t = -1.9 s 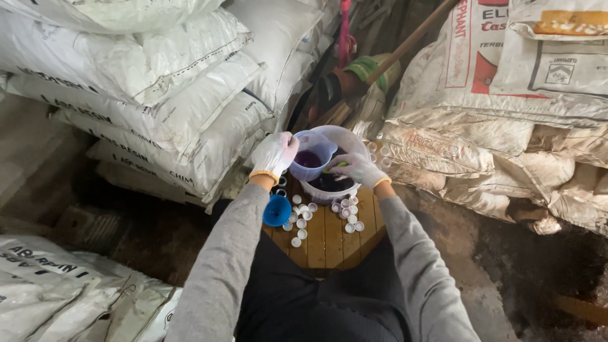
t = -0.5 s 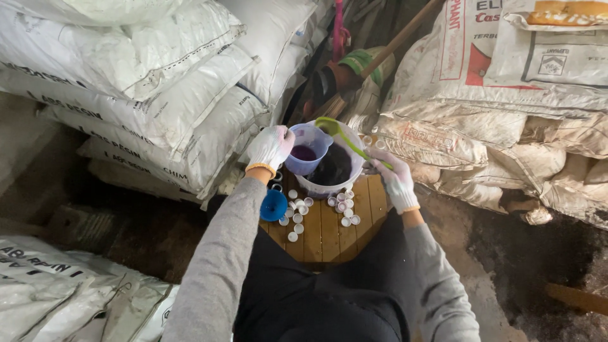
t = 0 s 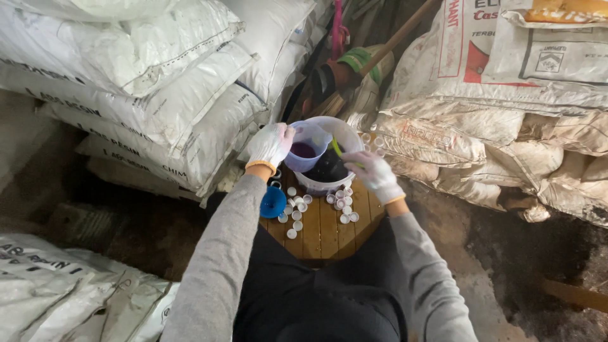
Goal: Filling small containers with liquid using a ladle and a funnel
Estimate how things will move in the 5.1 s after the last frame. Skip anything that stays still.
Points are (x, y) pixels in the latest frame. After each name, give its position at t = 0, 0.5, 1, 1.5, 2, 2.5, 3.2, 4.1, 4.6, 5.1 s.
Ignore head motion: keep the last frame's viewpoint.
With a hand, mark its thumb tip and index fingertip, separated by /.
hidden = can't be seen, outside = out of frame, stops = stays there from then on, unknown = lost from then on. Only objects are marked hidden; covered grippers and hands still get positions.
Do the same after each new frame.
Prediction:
green plastic ladle: (337, 149) (345, 167) (352, 158) (342, 138) (352, 163) (357, 159) (380, 121) (363, 135) (358, 126) (365, 118)
right hand: (348, 167)/(342, 158) (364, 152)/(362, 153) (373, 162)/(369, 159) (354, 166)/(352, 156) (343, 162)/(342, 157) (387, 143)/(383, 147) (429, 105)/(422, 110) (402, 135)/(398, 137) (397, 152)/(392, 146) (398, 147)/(396, 136)

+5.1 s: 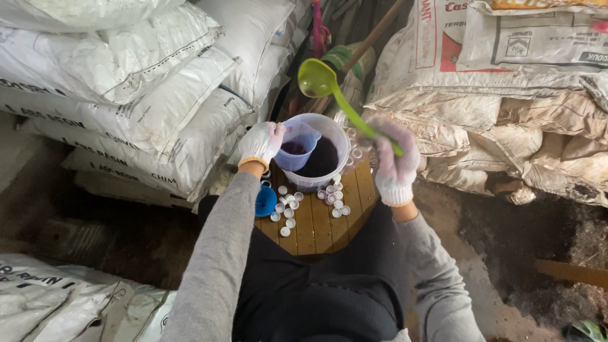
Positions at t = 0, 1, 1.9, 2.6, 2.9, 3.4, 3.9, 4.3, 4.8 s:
green plastic ladle: (344, 105) (339, 156) (351, 114) (352, 96) (356, 86) (346, 114) (331, 152) (323, 149) (318, 147)
right hand: (376, 130)/(373, 119) (355, 143)/(353, 144) (397, 103)/(395, 106) (401, 114)/(404, 119) (409, 123)/(415, 123) (371, 118)/(369, 113) (329, 136)/(335, 137) (313, 150)/(316, 146) (311, 148)/(317, 145)

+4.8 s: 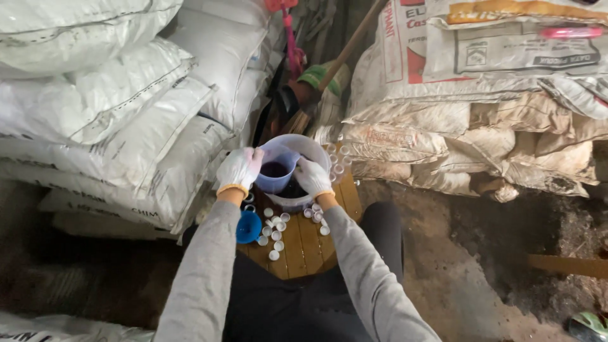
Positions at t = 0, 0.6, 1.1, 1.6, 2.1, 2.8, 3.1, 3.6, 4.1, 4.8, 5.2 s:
left hand: (258, 148)/(252, 165) (260, 150)/(250, 171) (262, 150)/(252, 169) (261, 152)/(250, 173) (264, 155)/(253, 174) (266, 159)/(254, 176) (260, 155)/(249, 173) (254, 151)/(246, 169) (257, 162)/(245, 166) (257, 152)/(252, 171) (256, 151)/(250, 171)
right hand: (292, 167)/(297, 164) (292, 168)/(297, 171) (292, 168)/(294, 171) (292, 170)/(297, 175) (293, 179)/(295, 181) (293, 169)/(297, 171) (294, 170)/(300, 178) (291, 166)/(295, 168) (292, 163)/(295, 167) (298, 160)/(300, 162) (299, 158)/(298, 160)

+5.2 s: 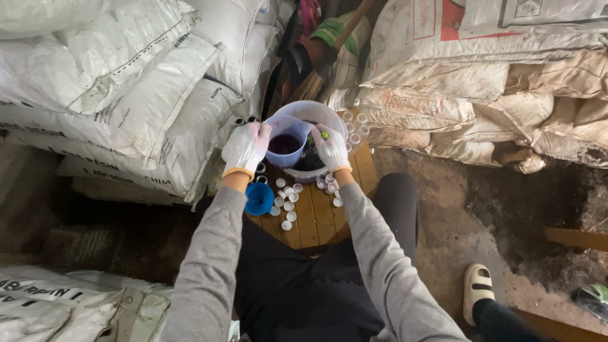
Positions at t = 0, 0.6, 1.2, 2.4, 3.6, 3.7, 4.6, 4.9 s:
green plastic ladle: (323, 137) (326, 135) (324, 135) (320, 139) (346, 107) (345, 104) (322, 119) (313, 124)
right hand: (313, 129)/(312, 132) (313, 123)/(313, 131) (315, 124)/(317, 136) (319, 124)/(319, 129) (381, 88)/(367, 99) (384, 84)/(369, 95) (355, 120)/(340, 123) (339, 158)/(330, 154)

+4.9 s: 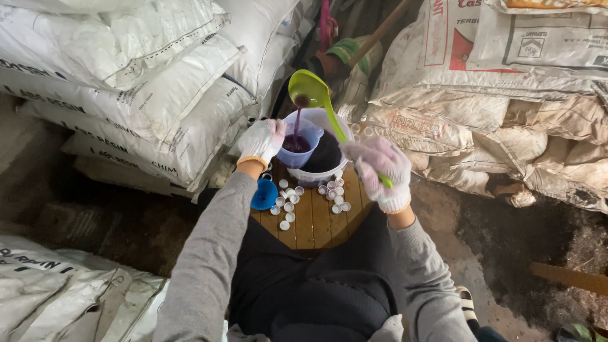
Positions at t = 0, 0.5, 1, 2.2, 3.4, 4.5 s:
green plastic ladle: (335, 123) (353, 104) (329, 136) (357, 114) (342, 114) (320, 152)
right hand: (356, 157)/(347, 153) (379, 128)/(371, 122) (325, 143)/(326, 141) (398, 99)/(384, 107) (366, 161)/(354, 150) (317, 156)/(317, 157)

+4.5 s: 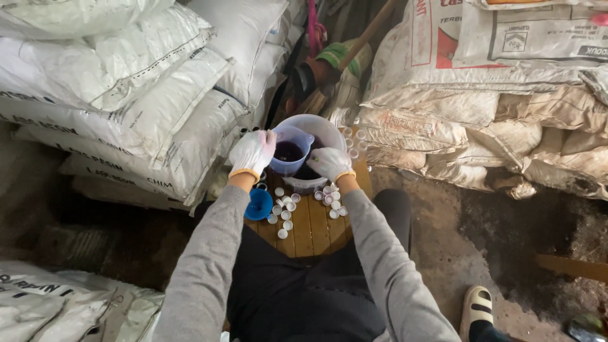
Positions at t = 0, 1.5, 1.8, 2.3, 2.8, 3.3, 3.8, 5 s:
right hand: (311, 163)/(312, 163) (309, 163)/(313, 162) (306, 156)/(309, 155) (307, 156)/(313, 157) (308, 157)/(313, 157) (309, 156)/(313, 153) (309, 153)/(311, 150) (313, 150)/(316, 151)

